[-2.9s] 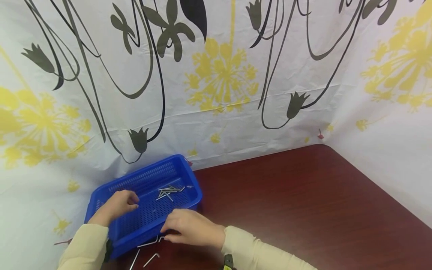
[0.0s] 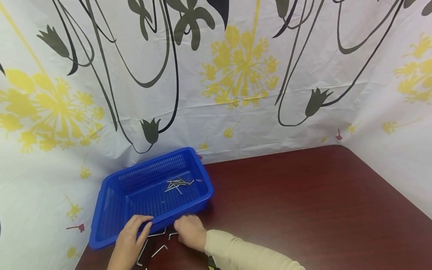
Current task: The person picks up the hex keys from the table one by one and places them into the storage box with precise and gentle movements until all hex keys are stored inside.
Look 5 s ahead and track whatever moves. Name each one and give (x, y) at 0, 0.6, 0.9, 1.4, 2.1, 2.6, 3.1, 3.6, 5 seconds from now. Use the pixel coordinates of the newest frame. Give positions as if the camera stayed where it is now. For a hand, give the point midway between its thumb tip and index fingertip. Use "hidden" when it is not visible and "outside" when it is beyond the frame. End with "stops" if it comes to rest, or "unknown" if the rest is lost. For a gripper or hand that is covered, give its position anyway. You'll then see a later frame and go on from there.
small silver hex key: (173, 234) (177, 232) (179, 230) (180, 234) (176, 202) (173, 186) (173, 178) (171, 172) (174, 176)
right hand: (186, 234) (192, 235) (193, 232) (195, 233) (190, 204) (188, 190) (186, 178) stops

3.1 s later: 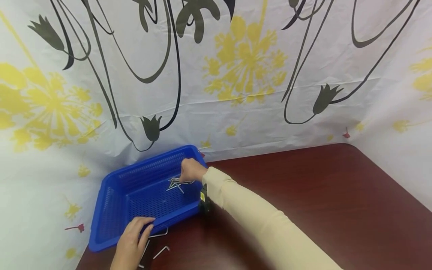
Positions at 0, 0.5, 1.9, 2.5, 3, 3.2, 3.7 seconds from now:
right hand: (188, 178) (185, 173) (185, 175) (185, 178) (184, 176) (184, 174) (182, 163)

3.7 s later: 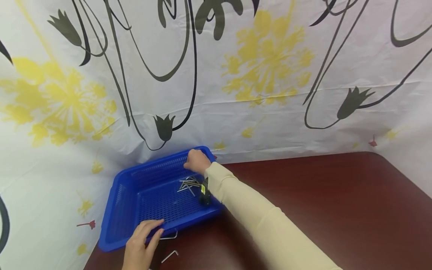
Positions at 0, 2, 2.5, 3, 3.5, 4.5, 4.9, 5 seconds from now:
small silver hex key: (169, 256) hidden hidden (174, 252) (172, 247) (177, 211) (184, 195) (184, 192)
right hand: (194, 165) (211, 211) stops

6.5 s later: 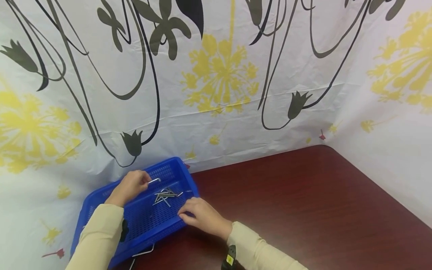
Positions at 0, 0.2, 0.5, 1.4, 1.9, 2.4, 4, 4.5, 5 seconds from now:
small silver hex key: (154, 181) (156, 180) (157, 179) (161, 187) (163, 194) (163, 197) hidden hidden hidden
left hand: (153, 184) (155, 184) (156, 183) (160, 190) (161, 197) (161, 200) (162, 194) (154, 189) (145, 193)

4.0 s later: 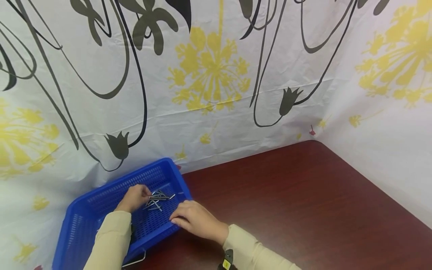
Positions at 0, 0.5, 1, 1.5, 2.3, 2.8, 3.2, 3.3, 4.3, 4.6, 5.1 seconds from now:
long silver hex key: (135, 262) (135, 262) (135, 262) (135, 262) (135, 262) (132, 263) (133, 261) (133, 261) (134, 269) outside outside
left hand: (152, 198) (144, 193) (133, 199) (127, 219) (133, 248) stops
right hand: (174, 221) (173, 221) (152, 234) (141, 255) (147, 269) (150, 260) (152, 260) (152, 260) (149, 266) (151, 269) outside

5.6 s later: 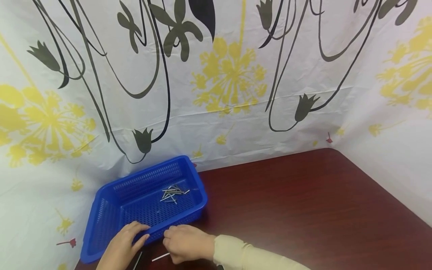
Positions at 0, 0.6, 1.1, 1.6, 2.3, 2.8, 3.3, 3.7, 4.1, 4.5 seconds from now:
long silver hex key: (161, 256) (160, 230) (163, 200) (163, 188) (163, 173) (168, 172) (169, 175) (173, 183) stops
right hand: (177, 251) (176, 224) (177, 200) unknown

